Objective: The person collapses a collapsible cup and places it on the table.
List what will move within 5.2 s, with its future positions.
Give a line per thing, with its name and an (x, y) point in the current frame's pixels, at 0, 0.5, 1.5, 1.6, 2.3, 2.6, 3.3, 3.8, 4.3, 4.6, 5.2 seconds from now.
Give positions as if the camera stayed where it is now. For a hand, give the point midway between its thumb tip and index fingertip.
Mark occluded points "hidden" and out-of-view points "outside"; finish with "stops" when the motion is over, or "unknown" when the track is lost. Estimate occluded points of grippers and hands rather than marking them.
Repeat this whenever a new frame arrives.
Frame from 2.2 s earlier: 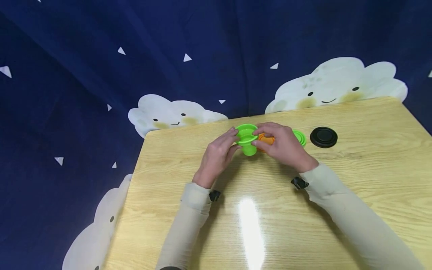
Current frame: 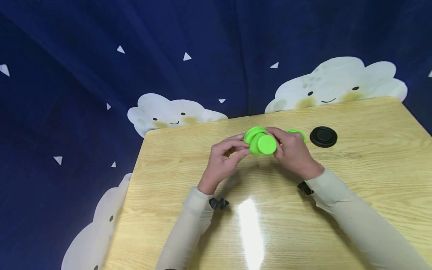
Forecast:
green collapsible silicone cup: (260, 141) (261, 140) (252, 133) (251, 131) (252, 128) (254, 129) (258, 130) (257, 129) (258, 135) (261, 140) (259, 141)
left hand: (250, 149) (253, 148) (247, 137) (246, 135) (248, 131) (250, 133) (253, 137) (248, 133) (250, 131) (253, 133) (254, 135)

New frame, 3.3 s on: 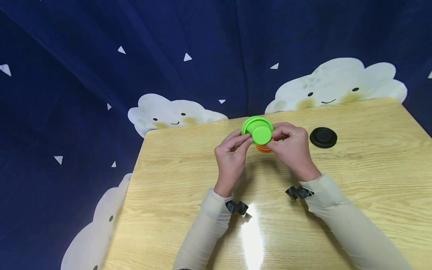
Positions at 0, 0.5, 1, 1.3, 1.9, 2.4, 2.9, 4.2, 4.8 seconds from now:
green collapsible silicone cup: (258, 130) (257, 129) (258, 136) (260, 141) (259, 142) (258, 143) (262, 145) (259, 134) (263, 131)
left hand: (253, 137) (248, 133) (250, 131) (253, 134) (254, 136) (254, 137) (259, 138) (250, 128) (259, 140)
right hand: (266, 139) (267, 137) (273, 129) (269, 131) (266, 135) (265, 136) (268, 140) (266, 125) (271, 122)

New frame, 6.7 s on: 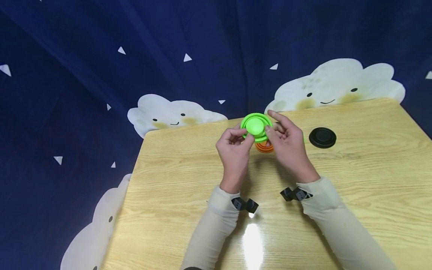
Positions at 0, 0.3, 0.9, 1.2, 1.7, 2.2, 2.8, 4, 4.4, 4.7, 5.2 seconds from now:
green collapsible silicone cup: (256, 127) (254, 125) (256, 126) (257, 126) (260, 125) (259, 125) (257, 123) (251, 124) (249, 128) (247, 128) (244, 131)
right hand: (269, 119) (262, 134) (263, 132) (264, 130) (266, 131) (266, 129) (263, 133) (262, 127) (259, 130) (257, 131) (254, 133)

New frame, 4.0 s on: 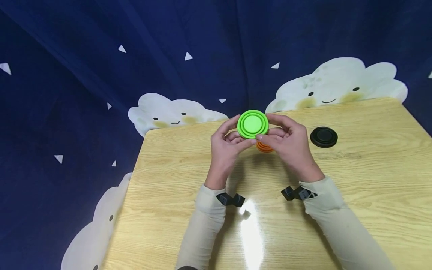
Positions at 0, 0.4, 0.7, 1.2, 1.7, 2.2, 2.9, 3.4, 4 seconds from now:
green collapsible silicone cup: (252, 124) (250, 127) (248, 128) (245, 130) (242, 133) (239, 137) (238, 143) (236, 146) (237, 147)
left hand: (250, 129) (249, 130) (247, 130) (244, 133) (241, 135) (238, 140) (236, 146) (236, 148) (237, 150)
right hand: (263, 127) (260, 129) (258, 130) (255, 132) (250, 135) (247, 139) (245, 144) (243, 147) (243, 150)

